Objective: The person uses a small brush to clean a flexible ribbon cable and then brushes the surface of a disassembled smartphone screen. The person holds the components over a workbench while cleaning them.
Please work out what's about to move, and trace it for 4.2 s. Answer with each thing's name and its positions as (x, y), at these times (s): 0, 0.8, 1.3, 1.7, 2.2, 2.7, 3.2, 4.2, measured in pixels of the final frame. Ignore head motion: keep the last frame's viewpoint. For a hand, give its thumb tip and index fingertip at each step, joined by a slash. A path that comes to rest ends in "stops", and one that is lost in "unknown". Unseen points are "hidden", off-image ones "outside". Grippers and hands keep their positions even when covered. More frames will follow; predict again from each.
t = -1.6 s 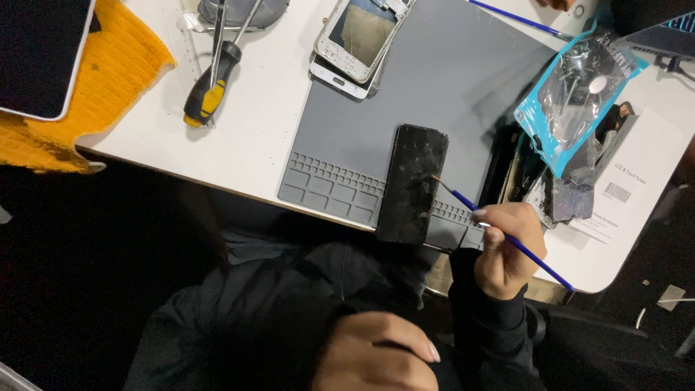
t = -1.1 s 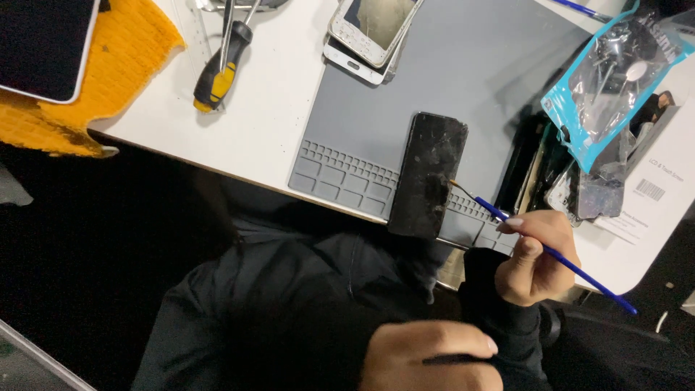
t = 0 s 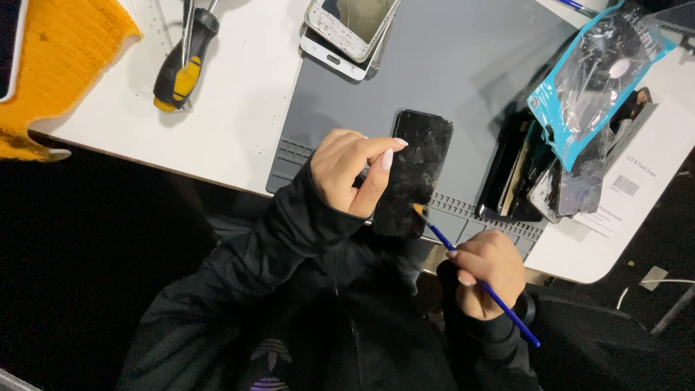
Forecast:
blue-handled small paintbrush: (477, 276) (478, 258) (492, 266) (470, 216) (492, 268) (508, 279) (477, 233) (499, 292)
right hand: (471, 280)/(455, 266) (471, 264)/(458, 238) (472, 261)/(453, 254) (461, 219)/(442, 200) (475, 263)/(457, 252) (486, 271)/(470, 259) (462, 233)/(442, 220) (479, 284)/(464, 276)

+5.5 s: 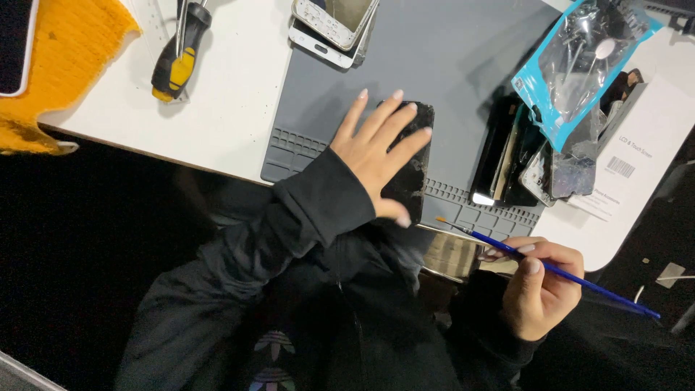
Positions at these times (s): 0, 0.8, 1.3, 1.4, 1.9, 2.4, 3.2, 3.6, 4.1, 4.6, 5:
blue-handled small paintbrush: (547, 267) (531, 231) (498, 210) (484, 211) (511, 216) (493, 218) (509, 218) (477, 209) (481, 210) (501, 197) (472, 194)
cracked black smartphone screen: (404, 163) (382, 155) (377, 149) stops
left hand: (405, 220)/(424, 134) (401, 222)/(421, 142) (397, 223)/(397, 219) (396, 224)/(398, 217) (393, 219)/(396, 209) stops
right hand: (532, 256)/(530, 252) (527, 233)/(522, 222) (475, 208)/(456, 208) (462, 207)/(447, 205) (478, 206)/(466, 198) (468, 210)/(455, 205) (473, 216)/(457, 207) (455, 207)/(442, 200) (449, 203)/(437, 200) (457, 194)/(441, 188) (447, 188)/(435, 183)

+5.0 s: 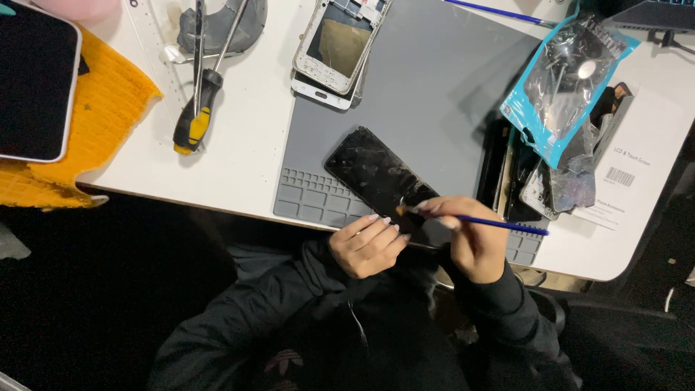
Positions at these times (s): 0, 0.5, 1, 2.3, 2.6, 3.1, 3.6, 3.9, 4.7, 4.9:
blue-handled small paintbrush: (474, 220) (469, 220) (481, 206) (449, 174) (447, 174) (427, 157) (394, 142) (436, 135) (512, 217) (520, 204)
cracked black smartphone screen: (382, 181) (382, 181) (382, 181) (382, 181) (382, 181) (382, 181) (382, 181) (382, 181) (399, 187) (398, 189)
left hand: (397, 244)/(408, 236) (394, 243)/(400, 235) (388, 236)/(393, 226) (389, 234)/(394, 225) (390, 233)/(394, 225) (390, 234)/(395, 224) (389, 235)/(394, 226) (390, 235)/(396, 224) (382, 208)/(361, 162) (375, 214)/(356, 178)
right hand: (449, 217)/(437, 211) (436, 215)/(425, 211) (439, 207)/(426, 202) (420, 175)/(410, 173) (416, 172)/(405, 168) (403, 156)/(390, 155) (373, 141)/(362, 142) (405, 125)/(396, 124) (521, 218)/(501, 204) (531, 206)/(511, 193)

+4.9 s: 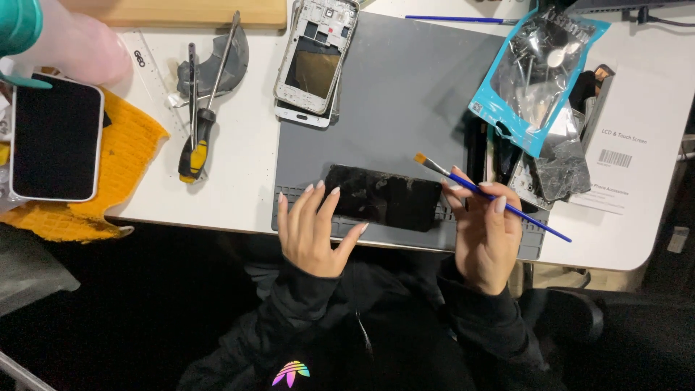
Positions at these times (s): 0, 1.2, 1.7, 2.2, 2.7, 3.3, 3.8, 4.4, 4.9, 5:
blue-handled small paintbrush: (493, 199) hidden (603, 283) (492, 229) (492, 231) (490, 225) (485, 218) (476, 214) (470, 203) (475, 198)
cracked black smartphone screen: (382, 198) (402, 185) (402, 190) (409, 183) (414, 184) (417, 183) (414, 181) (397, 181) stops
left hand: (364, 223)/(337, 191) (396, 223)/(355, 194) (388, 233)/(359, 196) (387, 232)/(380, 180) (388, 232)/(385, 183) (397, 236)/(389, 176) (396, 235)/(385, 177) (392, 230)/(377, 180) stops

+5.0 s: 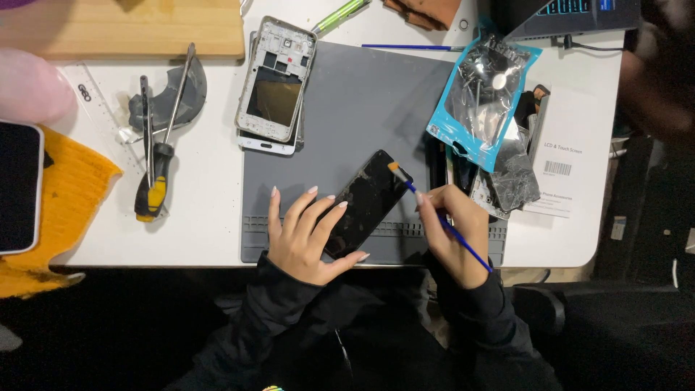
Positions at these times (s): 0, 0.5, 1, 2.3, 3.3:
blue-handled small paintbrush: (440, 217) (430, 221) (433, 205) stops
right hand: (418, 196)/(423, 216) (405, 202)/(416, 221) (410, 185)/(417, 202) (401, 190)/(411, 209) (407, 186)/(414, 209)

